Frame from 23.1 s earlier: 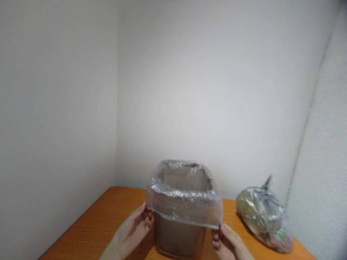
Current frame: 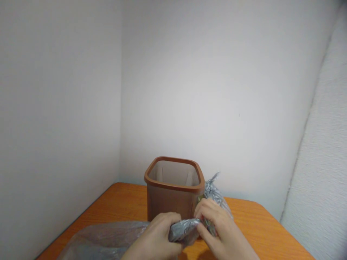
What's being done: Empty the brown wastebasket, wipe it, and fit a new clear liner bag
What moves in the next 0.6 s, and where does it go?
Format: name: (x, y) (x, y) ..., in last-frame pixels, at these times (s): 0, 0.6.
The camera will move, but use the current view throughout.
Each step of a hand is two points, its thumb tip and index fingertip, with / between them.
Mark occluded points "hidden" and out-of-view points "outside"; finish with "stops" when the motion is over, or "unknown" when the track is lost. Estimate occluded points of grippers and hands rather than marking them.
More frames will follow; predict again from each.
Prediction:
left hand: (180, 247)/(181, 240) (188, 233)/(194, 234)
right hand: (198, 223)/(199, 231) (191, 232)/(183, 212)

